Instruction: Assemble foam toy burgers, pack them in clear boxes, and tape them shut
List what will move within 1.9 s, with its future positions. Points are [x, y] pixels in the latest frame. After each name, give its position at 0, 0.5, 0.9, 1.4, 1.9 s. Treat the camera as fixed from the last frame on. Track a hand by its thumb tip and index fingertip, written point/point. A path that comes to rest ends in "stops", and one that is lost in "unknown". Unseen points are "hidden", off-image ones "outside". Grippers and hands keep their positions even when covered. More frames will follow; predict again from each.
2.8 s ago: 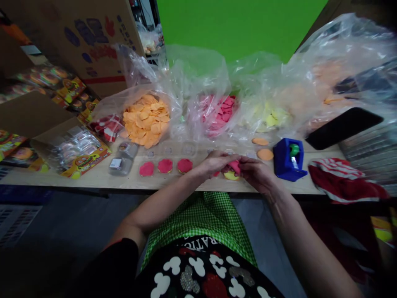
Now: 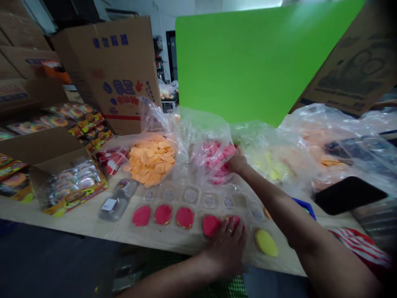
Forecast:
pink foam slice: hidden hidden [228, 151] [257, 196] [267, 239]

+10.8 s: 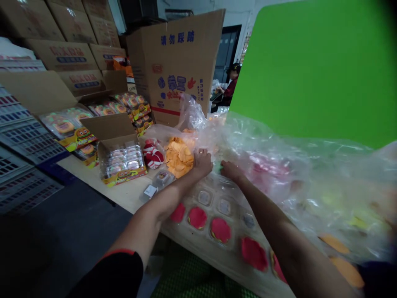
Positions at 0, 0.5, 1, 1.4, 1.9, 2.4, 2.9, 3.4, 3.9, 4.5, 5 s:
green foam lettuce piece: hidden hidden hidden [185, 205] [174, 212] [171, 217] [174, 216] [175, 214] stops
green foam lettuce piece: hidden hidden hidden hidden hidden hidden hidden hidden hidden [209, 218] [198, 220]
green foam lettuce pieces: [221, 169] [233, 163] [209, 196] [202, 213] [207, 216] [214, 220] [215, 223] [217, 223] [217, 215] [219, 224] [230, 217]
left hand: [213, 163]/[210, 159] [213, 162]/[215, 161] [202, 187]/[203, 180] [184, 196]/[183, 191] [174, 210]/[176, 210] [163, 212]/[170, 205] [167, 213]/[169, 200] [169, 207]/[174, 198] [165, 228]/[179, 219] [208, 213]/[203, 210] [193, 213]/[196, 209]
right hand: [217, 171]/[219, 167] [226, 159]/[225, 161] [207, 196]/[207, 187] [191, 203]/[192, 198] [200, 207]/[198, 202] [207, 210]/[204, 205] [210, 214]/[207, 209] [212, 215]/[209, 209] [223, 215]/[212, 203] [216, 220]/[204, 204] [234, 214]/[226, 201]

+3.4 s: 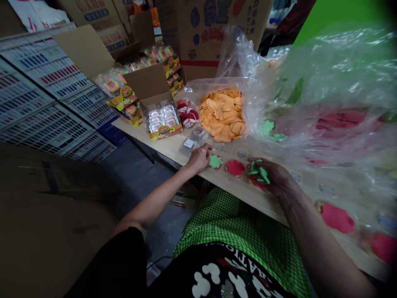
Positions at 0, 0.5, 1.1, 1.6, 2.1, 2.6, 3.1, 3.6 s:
green foam lettuce piece: hidden hidden [253, 165] [237, 169] [239, 168] stops
green foam lettuce piece: hidden hidden hidden hidden hidden [272, 165] [264, 179] [263, 175]
green foam lettuce pieces: [259, 172] [260, 165] [262, 171] [275, 168] [274, 163] hidden hidden hidden
left hand: [207, 157]/[211, 151] [204, 173]/[216, 169] [249, 163]/[243, 161] [230, 164]/[234, 161] [229, 163]/[234, 161] [268, 161]/[266, 161] [250, 174]/[256, 178] [247, 177]/[253, 181]
right hand: [254, 165]/[251, 160] [269, 164]/[254, 155] [261, 167]/[247, 155] [282, 165]/[271, 155] [274, 173]/[270, 157] [274, 170]/[272, 163] [284, 189]/[268, 179] [281, 191]/[265, 182]

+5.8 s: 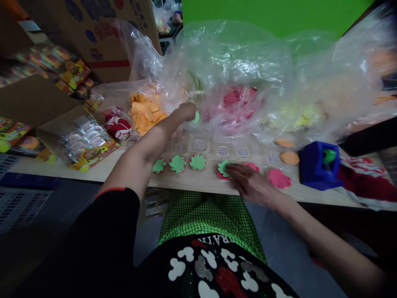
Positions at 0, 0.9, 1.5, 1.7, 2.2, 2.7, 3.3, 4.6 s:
green foam lettuce piece: [195, 117] [237, 146] [254, 163] [248, 170] [252, 171] stops
green foam lettuce piece: hidden hidden hidden [197, 114] [261, 151] [300, 170] [282, 178] [275, 174]
left hand: [196, 118]/[196, 116] [231, 142]/[231, 135] [198, 119]/[196, 117] [197, 108]/[196, 109] [253, 142]/[256, 144] [286, 163]/[294, 165] [258, 175]/[270, 180] [241, 187]/[252, 183]
right hand: [238, 180]/[225, 172] [246, 145]/[245, 145] [261, 169]/[254, 166] [263, 183]/[251, 170] [283, 173]/[273, 163] [311, 176]/[307, 175] [303, 204]/[287, 184] [281, 185]/[282, 181]

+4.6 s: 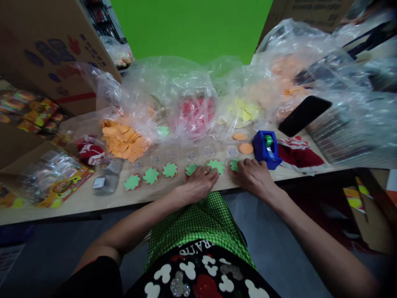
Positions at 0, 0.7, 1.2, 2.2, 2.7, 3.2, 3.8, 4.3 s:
green foam lettuce piece: [234, 166] [243, 168] [245, 167] hidden hidden hidden hidden [223, 173]
clear plastic bag of green pieces: [166, 94] [166, 94] [166, 94] [166, 94] [160, 100] [157, 98] [152, 105] [152, 105]
left hand: [208, 184]/[218, 177] [222, 174]/[229, 172] [237, 172]/[233, 172] [223, 164]/[223, 164] [164, 110]/[165, 100] [146, 117]/[147, 111] [166, 190]/[163, 173] [156, 188]/[153, 172]
right hand: [240, 174]/[241, 170] [255, 168]/[251, 168] [261, 174]/[250, 169] [236, 167]/[228, 162] [167, 76]/[158, 90] unknown

